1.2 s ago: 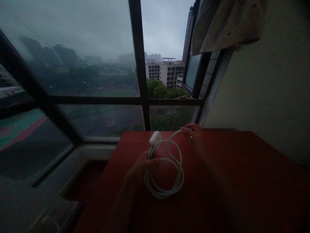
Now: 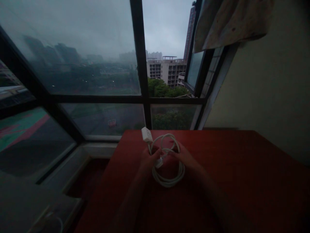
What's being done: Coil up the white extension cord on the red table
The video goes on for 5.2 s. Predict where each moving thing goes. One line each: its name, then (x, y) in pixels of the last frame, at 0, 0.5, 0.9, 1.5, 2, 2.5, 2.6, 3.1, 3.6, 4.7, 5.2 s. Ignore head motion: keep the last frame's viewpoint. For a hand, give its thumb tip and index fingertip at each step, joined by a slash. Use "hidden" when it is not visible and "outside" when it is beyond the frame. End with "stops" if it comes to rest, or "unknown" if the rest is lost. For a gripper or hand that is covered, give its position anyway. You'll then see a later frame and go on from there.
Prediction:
white extension cord: (167, 161) (167, 167) (168, 170) (171, 170) (174, 170) (158, 155) (157, 154) (163, 156) (163, 160) (164, 166) (166, 166)
left hand: (162, 150)/(160, 151) (163, 155)/(161, 156) (163, 153)/(160, 153) (167, 156)/(163, 152) (169, 156)/(166, 148) (153, 146)/(148, 146) (153, 146)/(148, 146) (132, 144)/(135, 145) (141, 146)/(139, 155) (158, 159)/(162, 155) (157, 160)/(164, 157)
right hand: (169, 151)/(170, 141) (175, 137)/(172, 139) (170, 148)/(167, 147) (170, 155)/(165, 155) (168, 158)/(166, 160) (171, 156)/(167, 160) (166, 155)/(163, 156) (185, 145)/(183, 148) unknown

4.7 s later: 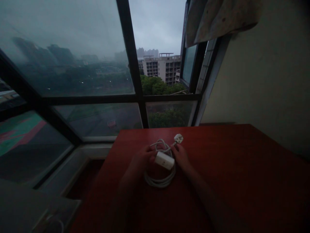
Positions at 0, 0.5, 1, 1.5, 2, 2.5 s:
white extension cord: (161, 164) (162, 164) (161, 166) (161, 166) (156, 159) (146, 140)
left hand: (154, 158)/(158, 153) (153, 158)/(160, 155) (152, 156)/(156, 150) (149, 160)/(150, 163) (167, 176)/(167, 172) (147, 154)/(149, 150)
right hand: (171, 145)/(171, 150) (172, 144)/(170, 145) (166, 158)/(157, 152) (176, 152)/(178, 159) (172, 156)/(171, 160) (173, 153)/(170, 152)

